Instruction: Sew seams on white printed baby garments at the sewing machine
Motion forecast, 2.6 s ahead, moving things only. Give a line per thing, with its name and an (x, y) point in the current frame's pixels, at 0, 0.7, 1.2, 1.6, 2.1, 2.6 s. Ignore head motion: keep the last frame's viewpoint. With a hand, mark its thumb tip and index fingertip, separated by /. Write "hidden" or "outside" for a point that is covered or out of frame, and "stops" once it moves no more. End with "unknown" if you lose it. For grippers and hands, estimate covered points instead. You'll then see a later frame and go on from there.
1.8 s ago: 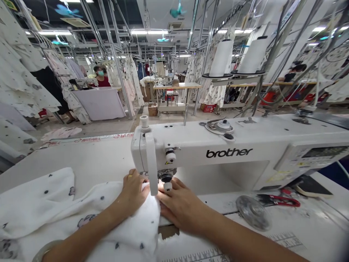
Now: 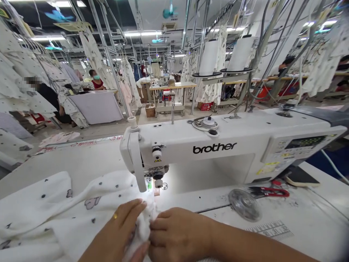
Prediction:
left hand: (139, 236)/(147, 209) (139, 199)/(138, 196) (135, 206)/(143, 200) (138, 219)/(153, 211) (139, 207)/(154, 205) (140, 208)/(151, 203)
right hand: (152, 251)/(161, 249) (151, 213)/(148, 207) (154, 221)/(153, 223) (156, 236)/(164, 232) (154, 224)/(162, 222) (155, 222)/(158, 220)

